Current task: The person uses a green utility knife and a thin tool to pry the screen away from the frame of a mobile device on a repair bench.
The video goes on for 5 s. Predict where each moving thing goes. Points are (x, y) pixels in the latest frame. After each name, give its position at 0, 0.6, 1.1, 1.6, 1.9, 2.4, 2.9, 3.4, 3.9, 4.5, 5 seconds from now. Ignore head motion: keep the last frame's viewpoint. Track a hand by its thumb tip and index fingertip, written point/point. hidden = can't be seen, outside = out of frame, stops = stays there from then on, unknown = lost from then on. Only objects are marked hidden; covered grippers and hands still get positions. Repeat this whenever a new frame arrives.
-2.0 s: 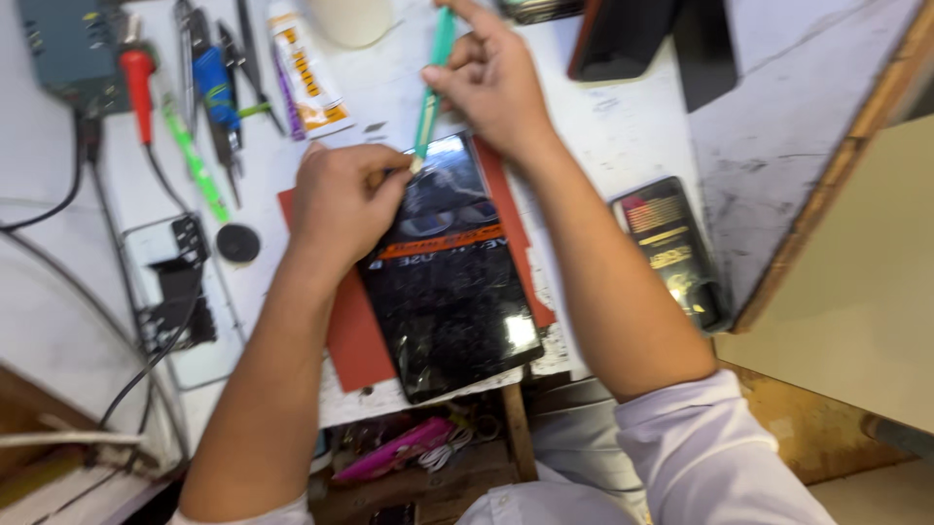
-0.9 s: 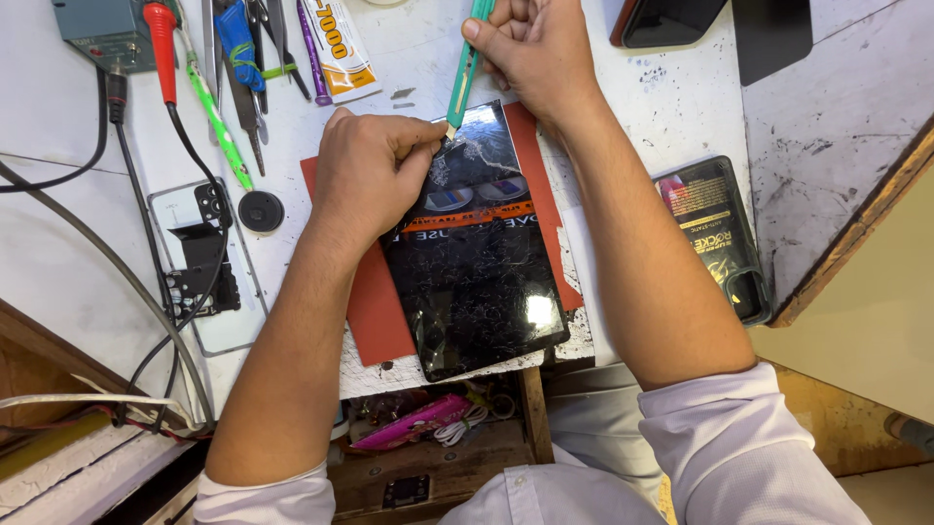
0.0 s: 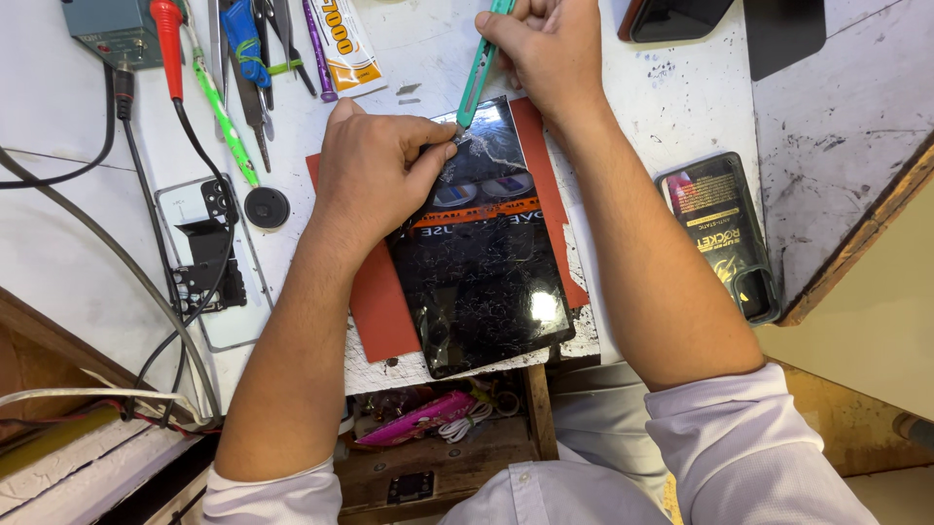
green utility knife: (487, 47) (490, 48) (483, 51) (484, 51) (485, 51) (485, 50) (490, 49) (531, 26) (556, 29) (548, 32) (536, 30)
left hand: (453, 147)/(453, 135) (451, 147)/(448, 139) (449, 150)/(441, 150) (451, 154)/(439, 148) (450, 151)/(447, 141) (449, 150)/(449, 141) (452, 154)/(448, 136) (458, 146)/(454, 141) (459, 139)/(463, 134) (384, 89)/(388, 89) (380, 92)/(395, 83)
right hand: (483, 17)/(502, 35) (487, 15)/(503, 36) (481, 20)/(499, 27) (483, 20)/(496, 28) (482, 21)/(496, 27) (486, 19)/(496, 22) (483, 40)/(486, 20) outside outside (544, 9)/outside (533, 2)/outside

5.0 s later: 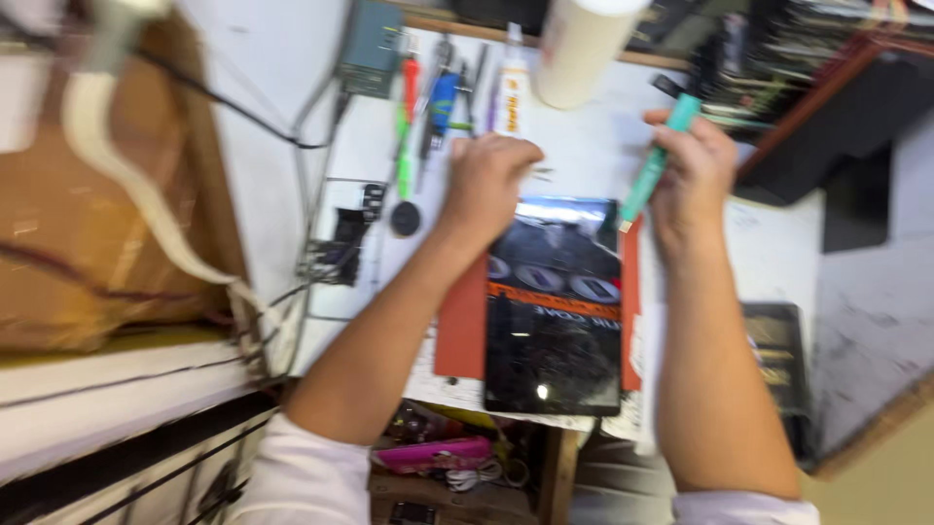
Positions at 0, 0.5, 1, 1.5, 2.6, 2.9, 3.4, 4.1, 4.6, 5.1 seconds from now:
green utility knife: (658, 157) (649, 163) (637, 156) (633, 141) (627, 157) (614, 165) (604, 175) stops
left hand: (525, 165)/(538, 163) (526, 186)/(526, 181) (483, 185)/(478, 185) (472, 174)/(476, 175) (541, 181)/(546, 178) (577, 231)/(580, 189) (582, 275)/(574, 200) (583, 284)/(569, 210) stops
right hand: (662, 139)/(656, 121) (650, 140)/(640, 122) (646, 135)/(640, 116) (675, 119)/(654, 116) (631, 153)/(674, 105) (629, 149)/(645, 128) (617, 159)/(636, 134) (614, 160)/(626, 148) (614, 161)/(604, 169) (613, 164)/(600, 172)

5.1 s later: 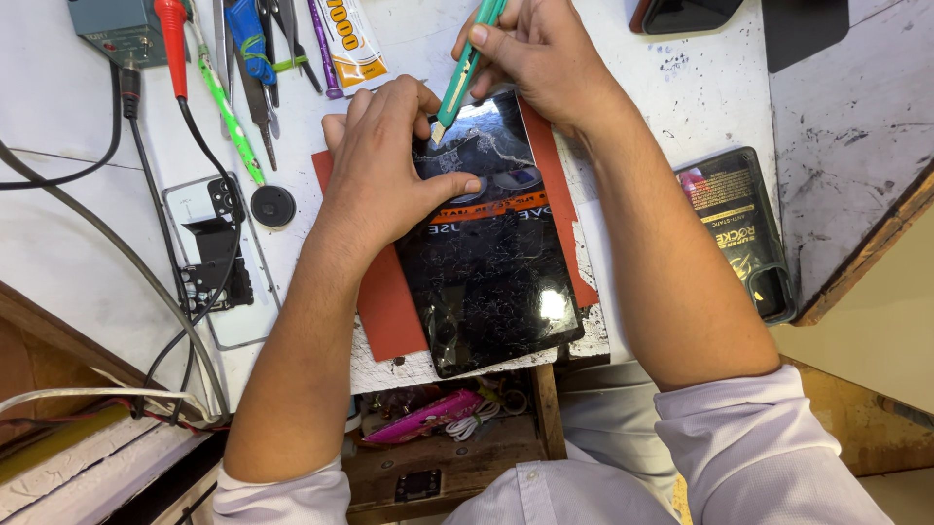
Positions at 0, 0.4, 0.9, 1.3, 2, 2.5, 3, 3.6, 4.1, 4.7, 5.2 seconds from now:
green utility knife: (470, 52) (469, 58) (465, 59) (464, 59) (469, 59) (474, 22) (486, 4) (520, 39) stops
left hand: (482, 197)/(437, 116) (481, 196)/(436, 123) (477, 196)/(432, 111) (473, 196)/(429, 105) (368, 88)/(377, 85) (404, 93)/(391, 99) (405, 88)/(384, 110) (416, 109)/(400, 104) (380, 91)/(397, 93) (407, 108)/(398, 109) (370, 103)/(385, 116)
right hand: (471, 32)/(463, 48) (472, 33)/(467, 47) (474, 29)/(469, 36) (472, 32)/(469, 40) (470, 39)/(477, 18) (479, 1)/outside outside outside outside/(486, 2) outside/(496, 20) outside/(502, 32)

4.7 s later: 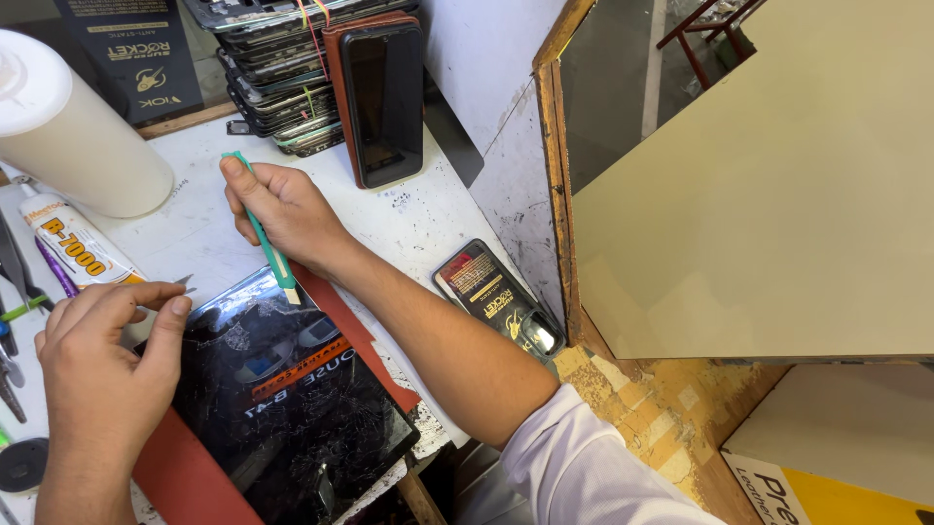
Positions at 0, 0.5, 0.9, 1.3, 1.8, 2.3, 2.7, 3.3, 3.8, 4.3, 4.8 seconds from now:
green utility knife: (263, 227) (264, 225) (268, 221) (268, 219) (267, 216) (277, 214) (294, 215) (266, 203) (256, 210) (262, 208) (266, 203)
left hand: (181, 303)/(174, 307) (145, 311)/(166, 316) (164, 307)/(168, 305) (172, 316)/(157, 331) (151, 319)/(152, 335) (140, 319)/(165, 309) (221, 303)/(200, 286) (215, 301)/(206, 293) (245, 323)/(231, 305) (242, 326)/(230, 311) (234, 331)/(223, 315)
right hand: (228, 162)/(240, 215) (210, 186)/(247, 223) (208, 182)/(246, 223) (210, 181)/(251, 221) (234, 161)/(254, 215) (250, 160)/(253, 198) (269, 174)/(275, 164) (241, 171)/(251, 143) (234, 173)/(241, 151) (240, 170)/(248, 156) (250, 168)/(252, 154)

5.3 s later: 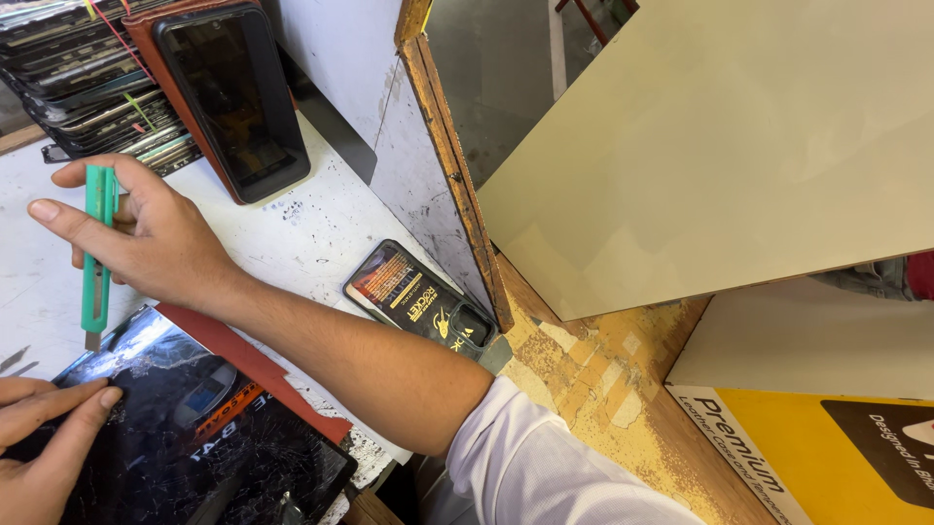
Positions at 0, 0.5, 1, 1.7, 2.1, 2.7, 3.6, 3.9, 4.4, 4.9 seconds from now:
green utility knife: (98, 254) (93, 256) (93, 257) (112, 258) (101, 251) (74, 273) (78, 266) (80, 266) (95, 245) (68, 278)
left hand: (109, 404)/(94, 391) (91, 424)/(80, 410) (67, 442)/(69, 426) (9, 428)/outside outside (59, 428)/(27, 421) (75, 427)/(57, 435) (81, 425)/(64, 433) (69, 423)/(54, 423) outside
right hand: (57, 218)/(66, 195) (60, 219)/(64, 196) (54, 220)/(63, 199) (60, 218)/(71, 189) (50, 216)/(61, 199) (12, 237)/(28, 207) (24, 228)/(43, 200) (23, 228)/(45, 202) (42, 220)/(55, 186) (27, 262)/(39, 214)

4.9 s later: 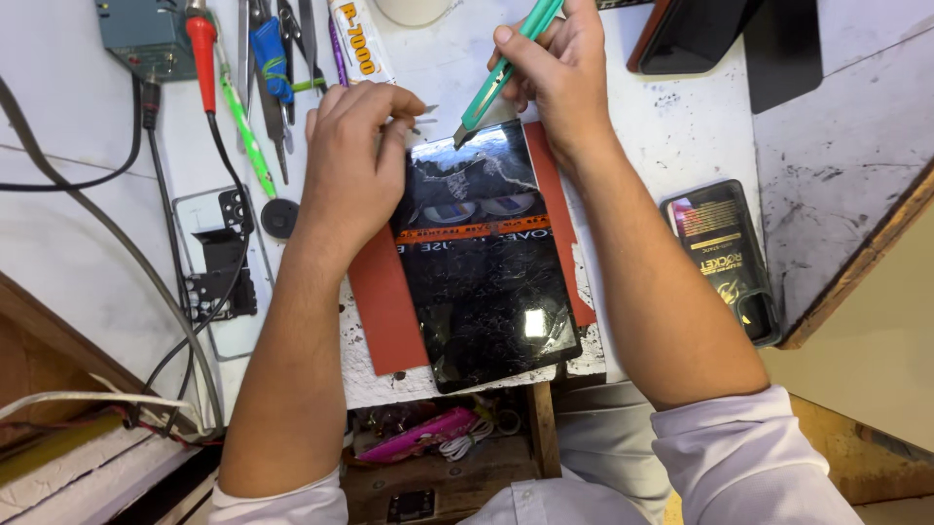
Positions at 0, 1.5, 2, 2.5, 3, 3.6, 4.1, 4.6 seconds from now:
green utility knife: (509, 63) (487, 86) (488, 88) (494, 78) (505, 74) (548, 58) stops
left hand: (401, 125)/(415, 118) (428, 167)/(439, 160) (426, 165)/(441, 161) (438, 166)/(444, 155) (466, 175)/(448, 157) (466, 173)/(453, 168) stops
right hand: (504, 32)/outside (478, 62)/(480, 74) (480, 63)/(484, 78) (483, 59)/(506, 22) (502, 64)/(520, 19) (553, 52)/(567, 8) stops

